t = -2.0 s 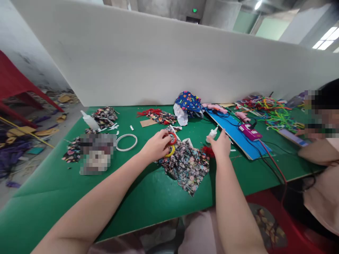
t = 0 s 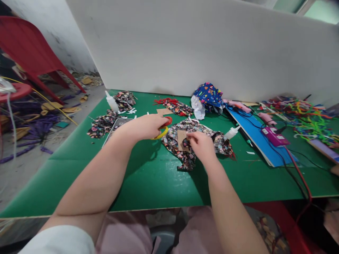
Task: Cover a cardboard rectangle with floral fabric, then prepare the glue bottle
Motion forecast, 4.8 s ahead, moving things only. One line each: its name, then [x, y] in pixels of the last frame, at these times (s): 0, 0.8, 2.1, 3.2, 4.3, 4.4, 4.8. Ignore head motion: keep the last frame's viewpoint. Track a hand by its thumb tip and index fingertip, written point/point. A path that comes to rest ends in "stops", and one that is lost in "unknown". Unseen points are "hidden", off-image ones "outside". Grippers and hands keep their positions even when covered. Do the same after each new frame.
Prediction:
brown cardboard rectangle: [182, 140] hidden [168, 150] [159, 138] [165, 139] stops
small floral fabric piece: hidden hidden [179, 140] [166, 158] [169, 158] stops
large floral fabric piece: [195, 143] [210, 136] stops
red and yellow scissors: [162, 128] [188, 138] [200, 139] stops
left hand: [158, 130]/[166, 130] [186, 147]/[186, 151] [163, 146]/[163, 145] [153, 134]/[152, 132] [143, 145]/[144, 134] [129, 151]/[129, 139] [116, 158]/[116, 145]
right hand: [193, 137]/[188, 134] [212, 130]/[209, 131] [190, 134]/[188, 133] [170, 154]/[167, 148] [176, 137]/[176, 141] stops

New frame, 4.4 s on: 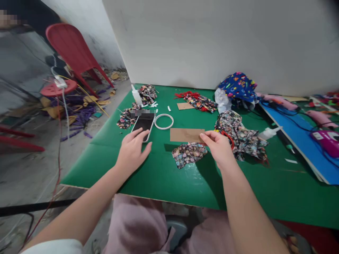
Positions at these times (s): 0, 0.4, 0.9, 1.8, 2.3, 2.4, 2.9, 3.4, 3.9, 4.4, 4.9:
brown cardboard rectangle: [187, 135] [187, 136] [188, 135] [187, 135] [189, 135] [189, 136] [188, 133] [186, 133] [187, 132] [188, 132] [185, 148]
left hand: [152, 144]/[152, 131] [141, 148]/[140, 136] [141, 128]/[136, 112] [172, 147]/[172, 126] [147, 141]/[147, 122] [144, 138]/[142, 118] [132, 114]/[135, 102] [142, 121]/[144, 107] [142, 123]/[148, 110] [143, 125]/[151, 116] [181, 150]/[184, 144]
right hand: [200, 134]/[199, 137] [201, 135]/[200, 138] [201, 135]/[200, 137] [201, 133]/[200, 135] [205, 132]/[205, 133] [205, 132]/[204, 133] [197, 134]/[200, 134] [192, 137]/[198, 138] [194, 137]/[198, 138] [194, 137]/[198, 136] [200, 144]/[196, 148]

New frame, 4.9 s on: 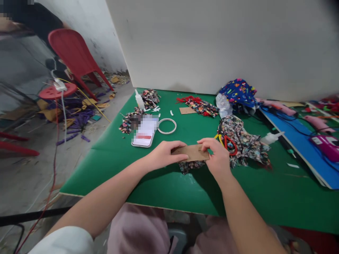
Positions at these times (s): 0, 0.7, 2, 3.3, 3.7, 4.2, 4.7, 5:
brown cardboard rectangle: [190, 153] [186, 148] [183, 142] [176, 135] [181, 135] [189, 144] [185, 148] [184, 148]
left hand: [187, 156]/[188, 150] [186, 155]/[182, 152] [183, 147]/[182, 137] [178, 140]/[176, 132] [174, 139]/[181, 133] [174, 146]/[186, 138] [184, 152]/[190, 142] [184, 151]/[189, 142]
right hand: [205, 150]/[202, 153] [199, 145]/[198, 141] [198, 145]/[196, 139] [186, 155]/[184, 157] [200, 144]/[199, 145] [224, 136]/[223, 137] [192, 148]/[190, 148] [190, 149]/[186, 147]

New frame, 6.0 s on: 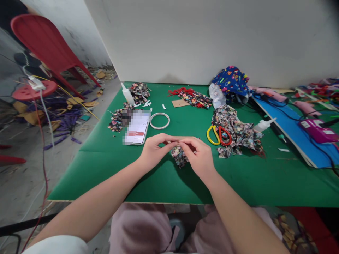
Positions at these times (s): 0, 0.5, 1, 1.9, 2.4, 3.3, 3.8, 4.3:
left hand: [177, 144]/[179, 140] [175, 143]/[180, 140] [175, 142]/[179, 139] [175, 141]/[179, 134] [179, 153]/[188, 137] [179, 155]/[190, 137] stops
right hand: [182, 143]/[179, 144] [183, 143]/[180, 142] [186, 141]/[181, 140] [183, 143]/[180, 141] [187, 141]/[191, 146] [187, 144]/[192, 142] stops

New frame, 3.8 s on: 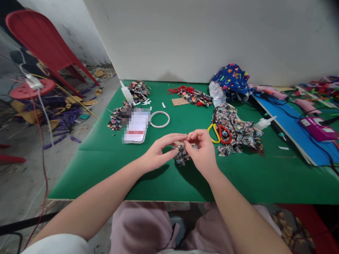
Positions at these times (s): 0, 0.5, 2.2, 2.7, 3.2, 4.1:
left hand: [179, 152]/[187, 137] [180, 152]/[189, 138] [143, 119]/[142, 119] unknown
right hand: [185, 142]/[190, 139] [187, 141]/[190, 139] [196, 146]/[191, 145] [269, 133]/[263, 130] [235, 138]/[230, 135] [221, 138]/[219, 129]

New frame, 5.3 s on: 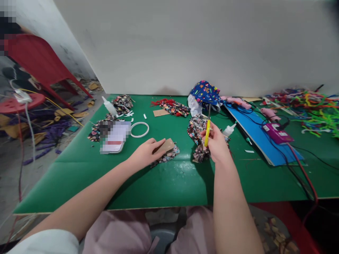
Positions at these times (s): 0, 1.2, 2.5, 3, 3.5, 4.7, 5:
brown cardboard rectangle: [163, 148] [165, 151] [162, 153] [161, 155] [154, 167] [158, 167] [158, 167]
small floral fabric piece: [167, 155] [167, 155] [167, 155] [167, 155] [167, 155] [167, 155] [159, 172]
red and yellow scissors: [208, 129] [207, 130] [187, 133] [180, 134] stops
left hand: [163, 150]/[164, 138] [167, 158]/[167, 145] [156, 170]/[158, 157] [159, 178]/[162, 160] [138, 180]/[142, 165] [146, 177]/[147, 161] [146, 176]/[149, 166]
right hand: [204, 138]/[206, 121] [203, 137]/[207, 119] [188, 136]/[186, 123] [181, 136]/[178, 130] [168, 172]/[167, 167] [171, 169]/[169, 165] [171, 170]/[169, 166]

